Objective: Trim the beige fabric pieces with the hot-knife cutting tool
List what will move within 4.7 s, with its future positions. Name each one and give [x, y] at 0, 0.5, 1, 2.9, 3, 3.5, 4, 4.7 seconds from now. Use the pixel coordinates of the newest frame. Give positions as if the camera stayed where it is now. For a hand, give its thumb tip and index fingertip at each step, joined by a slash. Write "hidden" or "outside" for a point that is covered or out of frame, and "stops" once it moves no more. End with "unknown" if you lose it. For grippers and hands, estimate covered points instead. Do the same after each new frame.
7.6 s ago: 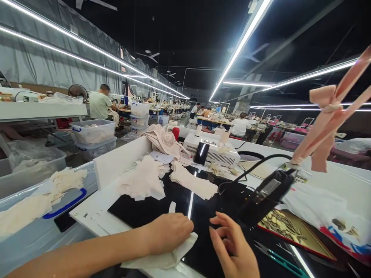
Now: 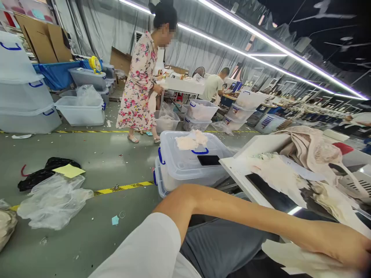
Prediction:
beige fabric piece: hidden hidden [309, 254] [346, 240] [325, 239] [327, 258] [304, 239] [301, 240]

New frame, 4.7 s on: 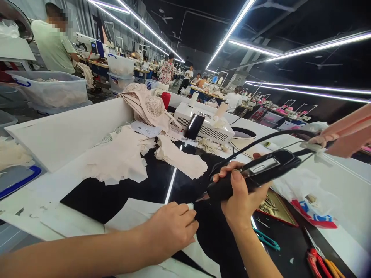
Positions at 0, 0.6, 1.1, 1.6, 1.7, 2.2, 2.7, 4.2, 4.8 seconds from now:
beige fabric piece: [150, 222] [146, 220] [146, 219] [146, 219] [146, 219] [145, 219] [144, 219] stops
black hot-knife cutter: [255, 173] [254, 174] [254, 174] [254, 174] [252, 174] [243, 172] [249, 173] [252, 175] [247, 176]
left hand: [196, 236]/[193, 225] [197, 237]/[195, 222] [194, 232]/[190, 224] [193, 232]/[188, 225] [192, 233]/[188, 225] [190, 232]/[188, 227] [191, 232]/[188, 226] [192, 229]/[189, 223] [191, 228]/[189, 222]
right hand: [230, 166]/[255, 154] [230, 171]/[249, 158] [230, 169]/[249, 157] [232, 172]/[245, 162] [231, 171]/[245, 161] [225, 169]/[237, 156] [229, 170]/[243, 153] [230, 172]/[242, 164] [225, 172]/[242, 161]

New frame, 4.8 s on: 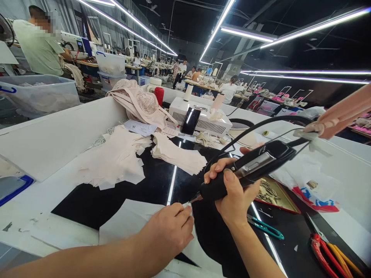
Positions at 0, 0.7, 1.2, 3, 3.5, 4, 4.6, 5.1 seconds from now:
beige fabric piece: [142, 221] [140, 220] [184, 221] hidden [139, 211] [147, 208] [139, 213] [137, 210]
black hot-knife cutter: [248, 170] [242, 171] [265, 151] hidden hidden [297, 217] [286, 193] [274, 190]
left hand: [193, 227]/[191, 220] [192, 223]/[190, 221] [171, 218]/[189, 207] unknown
right hand: [224, 168]/[241, 154] [221, 166]/[236, 157] [223, 165]/[276, 152] unknown

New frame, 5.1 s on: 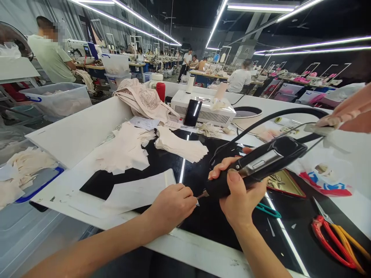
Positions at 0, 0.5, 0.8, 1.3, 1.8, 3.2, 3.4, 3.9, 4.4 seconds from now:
black hot-knife cutter: [255, 167] [255, 180] [270, 178] [267, 178] [266, 177] [263, 177] [268, 178] [267, 184] [272, 187]
left hand: [195, 201]/[193, 207] [191, 198]/[186, 206] [191, 203]/[191, 213] [195, 207]/[196, 211] [198, 209]/[199, 210] [197, 211]/[200, 211] [197, 211]/[199, 211] [197, 210]/[199, 211] [186, 205]/[187, 207]
right hand: [226, 167]/[244, 153] [225, 174]/[245, 157] [232, 177]/[250, 162] [232, 178]/[250, 164] [231, 177]/[248, 173] [229, 174]/[247, 169] [234, 177]/[250, 175] [233, 181]/[249, 178] [237, 185]/[254, 171]

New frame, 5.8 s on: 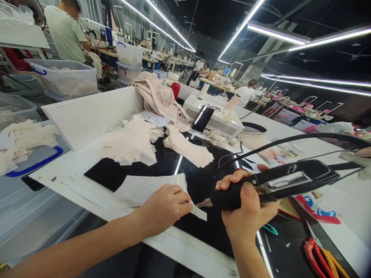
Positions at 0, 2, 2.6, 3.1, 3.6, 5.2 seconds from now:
beige fabric piece: [152, 191] [153, 190] [151, 190] [150, 190] [151, 189] [180, 194]
black hot-knife cutter: [274, 185] hidden [276, 187] [270, 184] [283, 188] [270, 170]
left hand: [182, 202]/[189, 209] [196, 229]/[192, 208] [192, 223]/[193, 207] [192, 224]/[193, 207] [191, 222]/[192, 208] [180, 213]/[171, 215]

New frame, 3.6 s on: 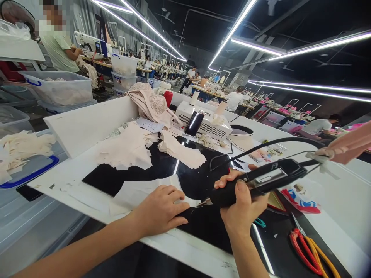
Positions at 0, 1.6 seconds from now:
beige fabric piece: [148, 193] [175, 196]
black hot-knife cutter: [259, 181] [249, 167]
left hand: [186, 222]/[187, 208] [175, 214]/[167, 217]
right hand: [233, 177]/[248, 169] [233, 163]/[244, 161]

